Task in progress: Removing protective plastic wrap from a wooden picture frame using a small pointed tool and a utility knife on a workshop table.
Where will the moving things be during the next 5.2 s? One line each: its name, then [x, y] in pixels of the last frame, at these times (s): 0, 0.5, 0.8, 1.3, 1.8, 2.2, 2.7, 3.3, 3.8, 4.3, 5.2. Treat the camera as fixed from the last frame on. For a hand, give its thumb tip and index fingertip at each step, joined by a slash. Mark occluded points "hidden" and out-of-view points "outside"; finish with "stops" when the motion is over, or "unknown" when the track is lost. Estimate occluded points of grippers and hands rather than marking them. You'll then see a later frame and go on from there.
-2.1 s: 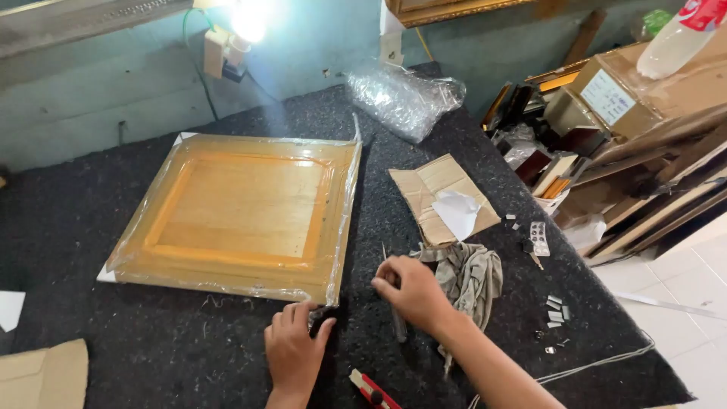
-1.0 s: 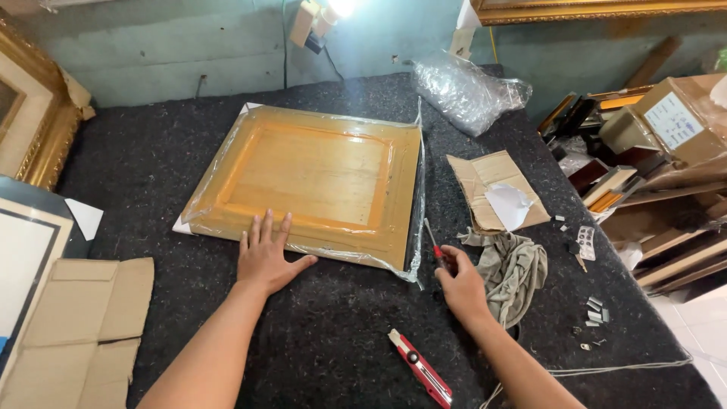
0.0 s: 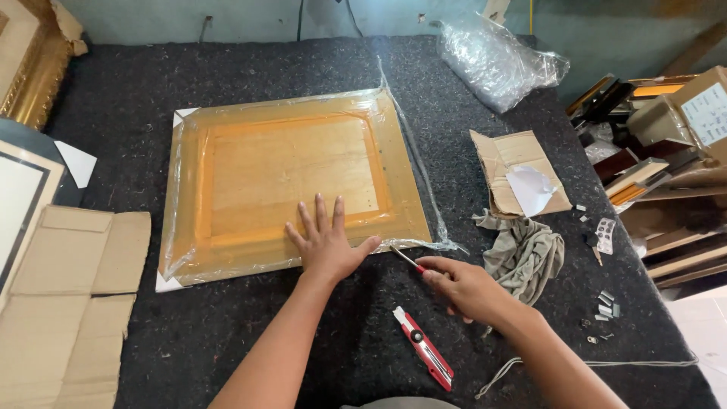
red and black screwdriver: [421, 269] [422, 261] [415, 261] [418, 261] [415, 259] [418, 263] [422, 271] [448, 229] [454, 221] stops
left hand: [378, 241]/[339, 202] [375, 240]/[338, 200] [376, 241]/[340, 202] [377, 241]/[340, 200] [377, 240]/[340, 202] [378, 242]/[341, 200] [377, 243]/[341, 202] [380, 242]/[346, 203] [387, 241]/[387, 237] stops
right hand: [428, 275]/[418, 264] [425, 264]/[415, 247] [418, 269]/[411, 259] [419, 263]/[414, 254] [417, 271]/[415, 262] [416, 265]/[410, 263] [427, 259]/[416, 266] [432, 233]/[437, 229] [437, 234]/[440, 235] stops

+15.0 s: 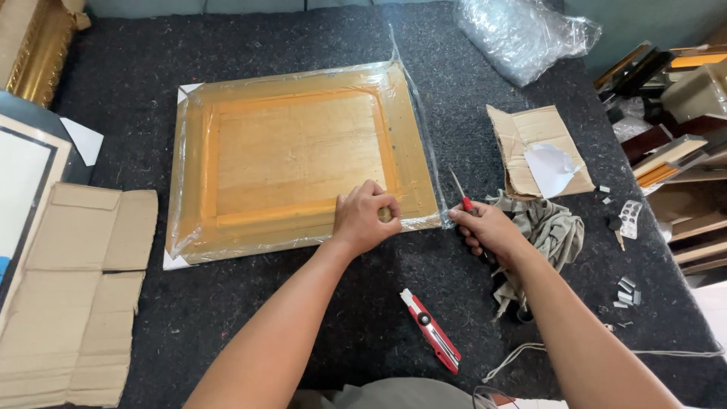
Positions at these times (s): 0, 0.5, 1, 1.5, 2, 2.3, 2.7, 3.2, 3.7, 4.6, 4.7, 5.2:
red and black screwdriver: [467, 204] [467, 204] [467, 205] [467, 205] [467, 204] [445, 198] [405, 202] [427, 189] [514, 202] [613, 213] [607, 209] [600, 199]
clear plastic wrap: [427, 143] [428, 144] [428, 144] [428, 144] [427, 144] [429, 143] [427, 144] [428, 141] [428, 140] [443, 130] stops
left hand: [401, 220]/[392, 219] [400, 222]/[391, 221] [402, 221]/[394, 221] [397, 226]/[391, 224] [375, 202]/[369, 204] [382, 205]/[374, 197] [376, 199]/[367, 189] [376, 198]/[376, 193] [476, 215]/[478, 207] [554, 128]/[554, 130] [555, 122]/[555, 125] [559, 111]/[544, 139]
right hand: [451, 214]/[452, 215] [450, 214]/[452, 214] [450, 214]/[452, 214] [450, 215]/[452, 215] [450, 214]/[453, 215] [426, 208]/[431, 203] [406, 221]/[411, 211] [412, 208]/[416, 199] [476, 214]/[489, 208] [580, 216]/[592, 219] [576, 213]/[587, 214] [577, 199]/[578, 209]

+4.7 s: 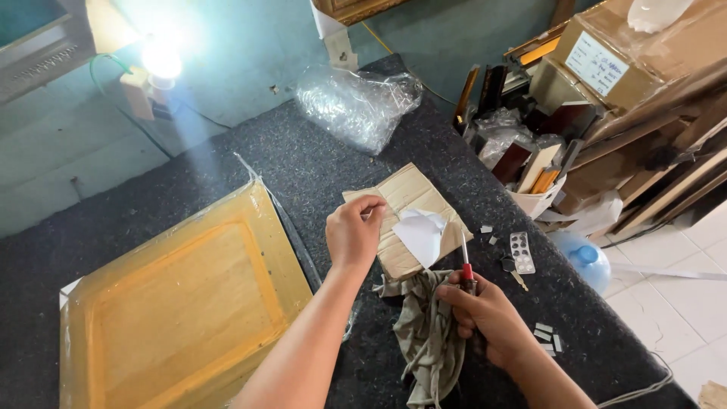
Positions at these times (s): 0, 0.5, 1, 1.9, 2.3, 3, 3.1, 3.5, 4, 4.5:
wooden picture frame: [176, 323] [176, 323] [182, 327] [212, 307] [203, 314] [201, 308] stops
red and black screwdriver: [468, 273] [448, 272] [352, 356] [320, 339] outside outside outside outside stops
left hand: [382, 206]/[386, 205] [376, 197]/[374, 230] [256, 373]/[255, 366] [257, 395]/[247, 368] [224, 398]/[217, 360] [219, 405]/[203, 359] [220, 404]/[204, 359] [218, 408]/[201, 361] outside/[159, 379] outside/[161, 377]
right hand: [438, 289]/[452, 284] [425, 282]/[433, 289] [337, 374]/[338, 372] [319, 370]/[321, 340] outside outside/[249, 406] outside/[256, 404] outside stops

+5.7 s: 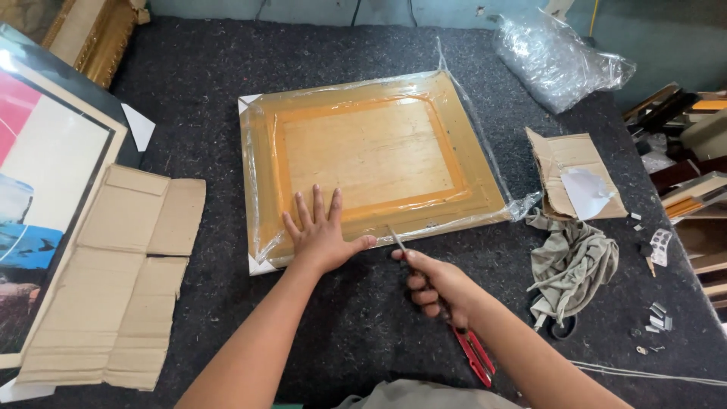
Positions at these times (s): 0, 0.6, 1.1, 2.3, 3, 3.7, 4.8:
red and black screwdriver: [416, 268] [426, 256] [431, 260] [516, 242] [511, 244] [503, 245] [502, 244]
left hand: [373, 241]/[337, 194] [378, 243]/[374, 228] [390, 224]/[386, 224] [587, 148]/[584, 161] [433, 160]/[421, 175] [385, 237]/[386, 230] [388, 235]/[387, 233]
right hand: [409, 254]/[395, 255] [421, 264]/[418, 252] [424, 267]/[422, 250] [506, 242]/[508, 254] [500, 245]/[499, 258] [490, 247]/[487, 254] [489, 247]/[486, 256]

